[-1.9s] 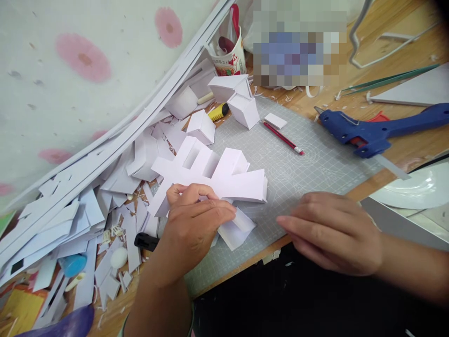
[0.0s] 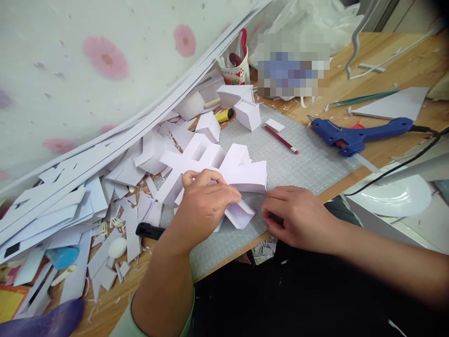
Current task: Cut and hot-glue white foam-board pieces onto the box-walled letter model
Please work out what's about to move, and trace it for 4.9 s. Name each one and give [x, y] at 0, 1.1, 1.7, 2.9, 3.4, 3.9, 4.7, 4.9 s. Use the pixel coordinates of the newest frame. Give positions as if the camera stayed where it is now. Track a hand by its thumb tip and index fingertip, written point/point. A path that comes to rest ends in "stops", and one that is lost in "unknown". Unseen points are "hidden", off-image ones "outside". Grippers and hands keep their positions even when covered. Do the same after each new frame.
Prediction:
right hand: [268, 215]/[270, 220] [257, 212]/[257, 214] [259, 211]/[257, 215] [263, 215]/[261, 214] [258, 213]/[260, 217] [262, 215]/[258, 213] [256, 212]/[255, 213] [255, 216]/[253, 210]

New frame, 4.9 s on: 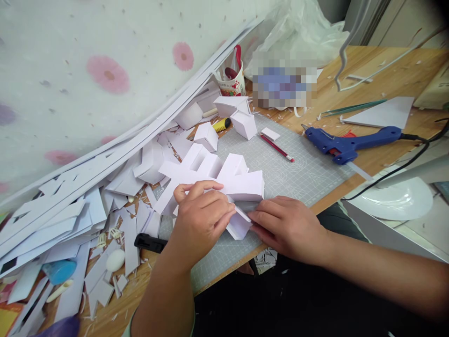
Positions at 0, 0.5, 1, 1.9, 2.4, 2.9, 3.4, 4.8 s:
small white foam-board piece: hidden hidden [164, 255] [178, 227] [252, 284] [253, 224] [248, 229] hidden
black utility knife: [151, 243] [151, 243] [151, 243] [151, 243] [151, 243] [151, 243] [151, 243] [132, 252]
left hand: [231, 205]/[234, 216] [205, 207]/[207, 210] [124, 289]/[130, 283] [180, 232]/[169, 227] [253, 304]/[235, 316] [222, 268]/[228, 262] [234, 251]/[233, 238] unknown
right hand: [253, 226]/[251, 220] [263, 224]/[264, 227] [269, 224]/[260, 220] [267, 226]/[262, 224] [265, 321]/[259, 314] [264, 229]/[259, 230] [258, 227]/[252, 225] [134, 297]/[130, 283]

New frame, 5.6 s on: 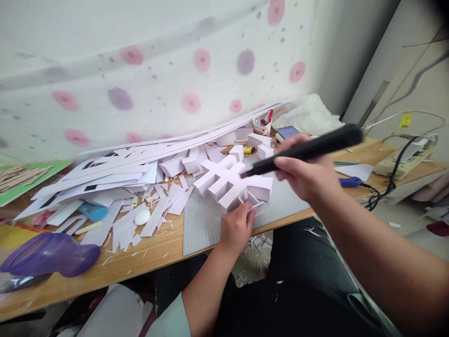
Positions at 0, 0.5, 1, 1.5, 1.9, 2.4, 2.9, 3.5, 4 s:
small white foam-board piece: [257, 208] [256, 205] [254, 206] [255, 209] [264, 214] [270, 212] [272, 209] [266, 211] [253, 202]
black utility knife: [303, 151] [321, 236] [311, 239] [311, 246] [328, 255] [339, 250] [333, 250] [333, 233] [306, 197]
left hand: [253, 211]/[252, 209] [253, 210]/[252, 208] [253, 210]/[253, 208] [255, 211]/[256, 212] [263, 214]/[264, 220] [268, 214]/[270, 221] [268, 213]/[269, 220] [263, 214]/[263, 219] [248, 201]/[249, 205]
right hand: [271, 164]/[277, 156] [292, 227]/[298, 214] [287, 232]/[290, 221] [289, 239]/[289, 227] [301, 246]/[303, 238] [306, 243]/[307, 235] [303, 244]/[302, 238] [304, 232]/[305, 222] [293, 195]/[286, 189]

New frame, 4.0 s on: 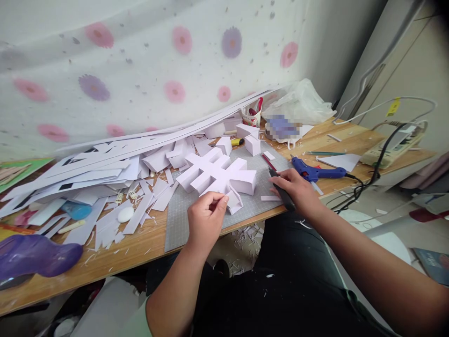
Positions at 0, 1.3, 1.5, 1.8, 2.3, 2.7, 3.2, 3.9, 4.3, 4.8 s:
small white foam-board piece: [231, 198] [227, 198] [226, 196] [226, 192] [224, 202] [224, 204] [221, 202] [226, 203] stops
black utility knife: [283, 192] [272, 189] stops
blue hot glue gun: [314, 172] [328, 166] [319, 200] [283, 220] [288, 212] [289, 213] [287, 220] [276, 240] [282, 239] [293, 233]
left hand: [226, 198]/[227, 201] [218, 195]/[217, 200] [217, 193]/[216, 199] [218, 194]/[216, 199] [215, 205]/[212, 210] [216, 207]/[213, 212] [212, 206]/[209, 211] [223, 214]/[216, 221] stops
right hand: [275, 189]/[269, 183] [320, 178]/[315, 167] [301, 211]/[296, 199] [270, 233]/[269, 227] [269, 225]/[272, 223] [269, 226]/[272, 225] [270, 235]/[273, 228] [264, 242]/[267, 244] [267, 240]/[272, 242] [274, 231]/[279, 235]

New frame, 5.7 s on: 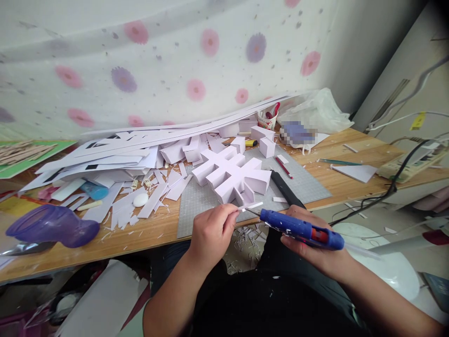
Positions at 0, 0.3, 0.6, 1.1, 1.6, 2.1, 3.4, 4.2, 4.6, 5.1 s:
small white foam-board piece: [250, 207] [248, 206] [245, 205] [242, 207] [240, 202] [242, 204] [247, 187] [245, 194] stops
blue hot glue gun: [302, 230] [303, 230] [306, 228] [307, 224] [345, 184] [328, 176] [338, 177] stops
left hand: [235, 213]/[240, 213] [232, 213]/[239, 212] [231, 213]/[237, 211] [227, 214]/[234, 212] [225, 207]/[224, 211] [226, 197]/[223, 200] [226, 202]/[240, 194] stops
right hand: [282, 236]/[290, 241] [285, 235]/[299, 243] [287, 233]/[301, 240] [290, 230]/[304, 238] [329, 195]/[331, 192] [344, 184]/[330, 171] [251, 181]/[251, 182] [250, 191]/[248, 193] [248, 193]/[248, 196] [249, 187]/[248, 189]

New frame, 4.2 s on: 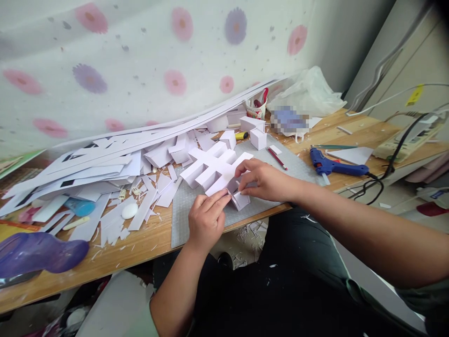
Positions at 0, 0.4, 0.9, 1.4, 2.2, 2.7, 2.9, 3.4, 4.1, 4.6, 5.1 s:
left hand: [218, 206]/[232, 196] [219, 207]/[233, 196] [219, 207]/[233, 197] [220, 207]/[233, 196] [222, 209]/[232, 198] [229, 215]/[237, 205] [231, 217]/[237, 202] [236, 215]/[239, 196] [243, 198]/[244, 202] stops
right hand: [242, 192]/[241, 194] [241, 194]/[241, 196] [240, 188]/[240, 190] [241, 194]/[239, 197] [241, 195]/[240, 199] [259, 183]/[251, 179] [264, 199]/[255, 189] [258, 208]/[246, 194] [259, 210]/[244, 197] [262, 212]/[244, 197] [263, 214]/[245, 197]

